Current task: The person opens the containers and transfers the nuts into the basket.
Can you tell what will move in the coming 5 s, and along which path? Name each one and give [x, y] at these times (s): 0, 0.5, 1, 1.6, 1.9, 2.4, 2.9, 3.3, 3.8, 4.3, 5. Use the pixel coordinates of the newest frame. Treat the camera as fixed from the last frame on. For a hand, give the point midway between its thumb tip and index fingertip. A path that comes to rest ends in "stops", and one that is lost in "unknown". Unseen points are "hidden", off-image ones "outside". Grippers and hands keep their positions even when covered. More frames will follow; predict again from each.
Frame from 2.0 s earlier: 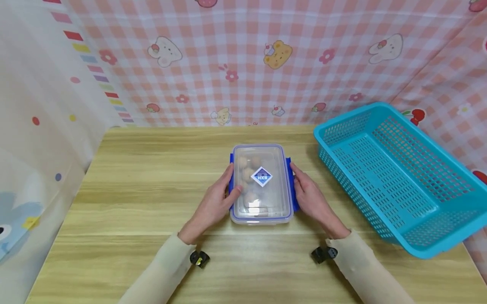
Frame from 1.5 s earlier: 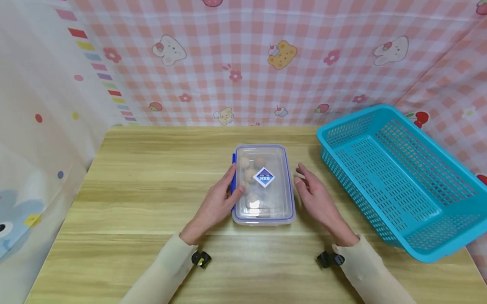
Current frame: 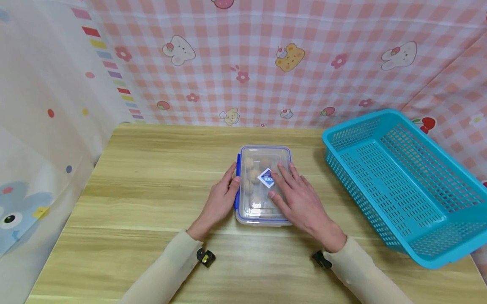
left hand: [237, 168] [236, 169] [231, 170] [229, 170] [231, 172] [236, 176] [235, 175] [239, 176] stops

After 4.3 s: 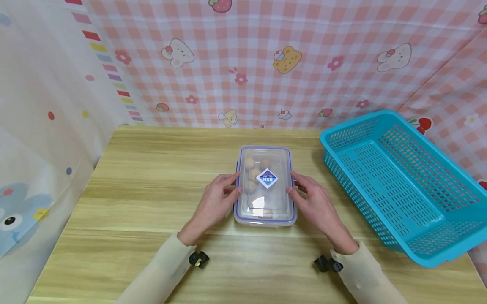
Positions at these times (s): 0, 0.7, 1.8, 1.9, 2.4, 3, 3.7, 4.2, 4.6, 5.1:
clear plastic lid with blue seal: [266, 184] [265, 182] [268, 173] [269, 171] [270, 165] [272, 162] [270, 172] [262, 173] [253, 173] [232, 177]
left hand: [240, 179] [240, 180] [238, 176] [238, 174] [238, 170] [229, 162] [224, 164] [225, 167] [219, 170] [199, 175]
right hand: [287, 179] [287, 179] [293, 172] [293, 171] [297, 165] [296, 170] [297, 169] [294, 169] [283, 173] [262, 178]

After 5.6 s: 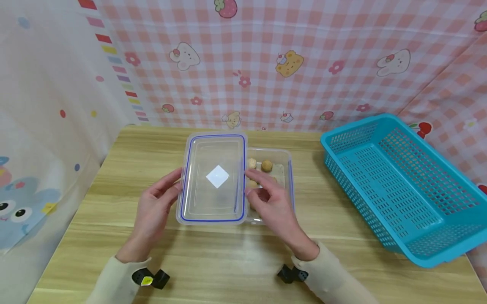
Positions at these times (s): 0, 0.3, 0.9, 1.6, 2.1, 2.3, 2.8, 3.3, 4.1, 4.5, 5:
clear plastic lid with blue seal: [215, 177] [205, 180] [186, 186] [178, 191] [177, 197] stops
left hand: [183, 176] [176, 178] [161, 183] [154, 185] [156, 188] [157, 189] [160, 186] [178, 181] [234, 188] [240, 187] [241, 187]
right hand: [244, 180] [232, 184] [211, 193] [200, 198] [200, 202] [201, 203] [202, 204] [225, 199] [253, 195] [251, 199] [250, 201]

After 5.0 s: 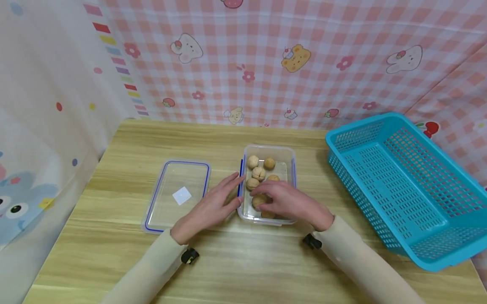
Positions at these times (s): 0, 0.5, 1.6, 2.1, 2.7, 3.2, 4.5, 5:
walnut: [259, 202] [258, 203] [281, 187] [305, 179] [348, 156] [363, 148] [352, 154] [349, 159]
right hand: [252, 200] [252, 202] [274, 187] [299, 178] [339, 157] [352, 146] [341, 152] [337, 158]

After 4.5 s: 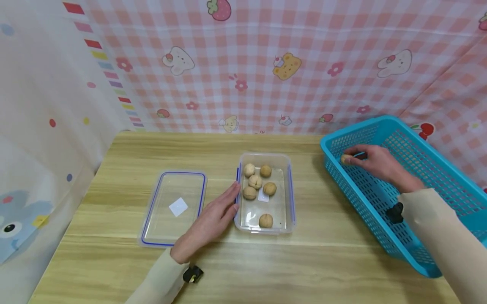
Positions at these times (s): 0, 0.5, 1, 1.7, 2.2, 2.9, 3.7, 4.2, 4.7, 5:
right hand: [337, 156] [334, 162] [340, 159] [357, 154] [359, 167] [325, 187] [289, 193] [268, 200] [260, 205] [256, 209]

